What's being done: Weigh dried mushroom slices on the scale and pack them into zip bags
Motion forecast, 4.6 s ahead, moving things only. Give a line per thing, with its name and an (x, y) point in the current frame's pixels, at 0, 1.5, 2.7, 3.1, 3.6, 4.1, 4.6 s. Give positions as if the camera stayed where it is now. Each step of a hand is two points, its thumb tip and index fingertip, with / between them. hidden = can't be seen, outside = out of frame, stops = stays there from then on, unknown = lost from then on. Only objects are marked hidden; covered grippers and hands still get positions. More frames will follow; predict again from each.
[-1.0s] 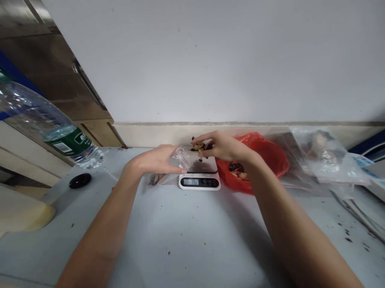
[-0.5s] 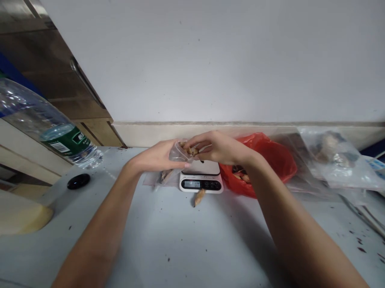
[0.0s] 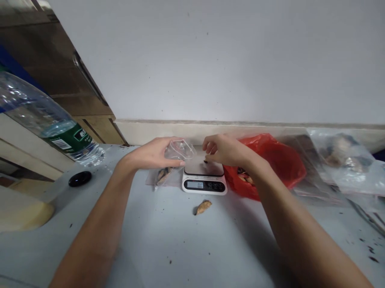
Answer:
clear zip bag: (171, 162) (163, 156) (215, 156) (212, 158) (204, 151) (205, 152) (282, 148)
handful of dried mushroom slices: (164, 174) (163, 173) (210, 165) (210, 167) (201, 163) (199, 163) (242, 160)
left hand: (186, 164)/(186, 143) (176, 160)/(186, 134) (206, 135)/(198, 125) (210, 142)/(202, 137) (194, 130)/(190, 137) (189, 127)/(188, 136) (280, 110)/(277, 127)
right hand: (212, 158)/(206, 155) (191, 154)/(186, 152) (211, 139)/(217, 145) (209, 139)/(210, 147) (217, 133)/(221, 139) (231, 133)/(238, 139) (256, 156)/(240, 155)

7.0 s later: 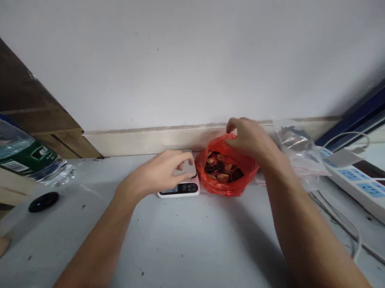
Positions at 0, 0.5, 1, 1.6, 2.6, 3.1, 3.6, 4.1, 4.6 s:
red plastic bag of mushroom slices: (227, 166) (231, 162) (231, 173) (230, 171) (229, 169) (229, 169) (224, 170) stops
handful of dried mushroom slices: hidden hidden hidden hidden hidden (221, 156) (216, 144) (169, 168) (171, 167)
left hand: (192, 174)/(192, 172) (206, 176)/(212, 175) (219, 193)/(209, 197) (212, 190)/(204, 192) (215, 190)/(211, 188) (214, 183)/(215, 172) (172, 171)/(175, 160) (148, 174)/(151, 160) (149, 176)/(153, 165)
right hand: (231, 143)/(224, 137) (236, 134)/(227, 123) (235, 176)/(229, 175) (213, 178)/(209, 166) (211, 171)/(207, 170) (222, 162)/(216, 163) (207, 150)/(217, 153) (178, 160)/(170, 162) (179, 166)/(166, 161)

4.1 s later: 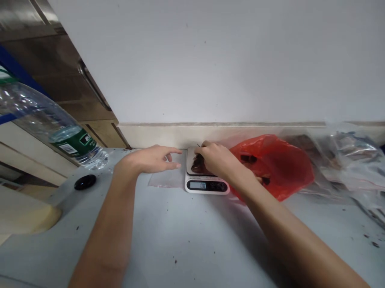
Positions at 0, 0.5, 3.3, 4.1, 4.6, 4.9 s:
clear zip bag: (165, 179) (165, 179) (174, 160) (193, 153) (194, 159) (186, 152)
left hand: (180, 166)/(179, 153) (181, 168)/(180, 158) (173, 157)/(172, 154) (189, 132)/(179, 120) (211, 185)/(202, 128) (199, 163)/(194, 137)
right hand: (208, 156)/(196, 157) (208, 162)/(193, 156) (248, 151)/(248, 155) (207, 147)/(197, 144) (196, 153)/(203, 152) (196, 139)/(205, 141)

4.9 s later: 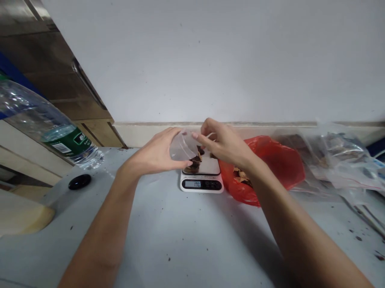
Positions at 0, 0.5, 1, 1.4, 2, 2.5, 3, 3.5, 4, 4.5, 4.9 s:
clear zip bag: (180, 152) (172, 156) (172, 158) (172, 158) (174, 162) (175, 164) (175, 158) (176, 159) (164, 157) (168, 166) (173, 167)
handful of dried mushroom slices: (195, 162) (193, 156) (192, 154) (193, 155) (197, 156) (203, 152) (192, 141) (186, 142) (158, 168) (161, 177) (161, 181)
left hand: (193, 163)/(188, 136) (185, 165)/(180, 144) (187, 167)/(181, 149) (186, 167)/(182, 148) (186, 173)/(183, 156) (189, 176)/(186, 160) (197, 169)/(197, 153) (195, 166)/(193, 153) (182, 161)/(177, 145) (189, 171)/(183, 155) (192, 174)/(187, 159)
right hand: (190, 139)/(199, 140) (185, 170)/(192, 158) (182, 170)/(192, 149) (185, 166)/(192, 157) (202, 164)/(194, 163) (201, 157)/(198, 158) (179, 148)/(177, 145) (179, 134)/(183, 133) (188, 161)/(193, 150) (208, 159)/(199, 161) (199, 148)/(194, 148)

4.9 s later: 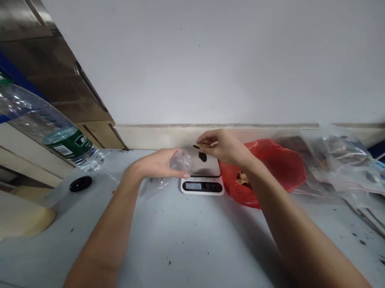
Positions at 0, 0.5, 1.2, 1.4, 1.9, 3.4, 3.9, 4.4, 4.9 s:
clear zip bag: (173, 170) (177, 155) (204, 158) (206, 159) (203, 165) (220, 163) (352, 116) (338, 156) (342, 143)
handful of dried mushroom slices: (161, 183) (172, 172) (205, 173) (207, 174) (204, 178) (211, 178) (360, 101) (343, 117) (330, 130)
left hand: (192, 176)/(187, 161) (188, 160)/(193, 138) (198, 140)/(191, 151) (198, 140)/(195, 154) (204, 142)/(202, 159) (231, 127)/(238, 131) (261, 165)/(268, 169) (263, 164)/(265, 170) (225, 163)/(215, 170)
right hand: (199, 150)/(195, 150) (196, 148)/(193, 147) (212, 138)/(225, 142) (216, 139)/(224, 140) (199, 145)/(208, 155) (223, 160)/(233, 166) (369, 135)/(344, 112) (313, 149)/(306, 138) (268, 147)/(272, 153)

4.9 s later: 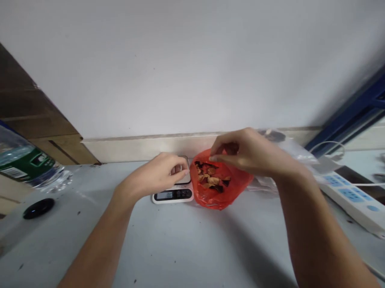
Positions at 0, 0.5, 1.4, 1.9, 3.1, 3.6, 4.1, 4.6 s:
clear zip bag: (280, 146) (280, 146) (280, 146) (279, 150) (222, 147) (183, 153) (178, 169) (181, 164)
red plastic bag of mushroom slices: (219, 179) (216, 179) (216, 178) (225, 173) (218, 181) stops
handful of dried mushroom slices: (273, 136) (273, 136) (273, 136) (270, 138) (209, 139) (166, 144) (168, 170) hidden
left hand: (186, 172)/(175, 180) (172, 188)/(174, 185) (185, 180)/(191, 183) (226, 210)/(225, 193) (183, 126)/(189, 136) (171, 136)/(164, 142) (176, 159)/(169, 156) (178, 174)/(178, 180)
right hand: (215, 156)/(218, 160) (210, 175)/(206, 179) (216, 164)/(211, 165) (260, 140)/(258, 135) (217, 146)/(226, 137) (198, 145)/(201, 159) (183, 171)/(202, 172) (182, 173)/(197, 176)

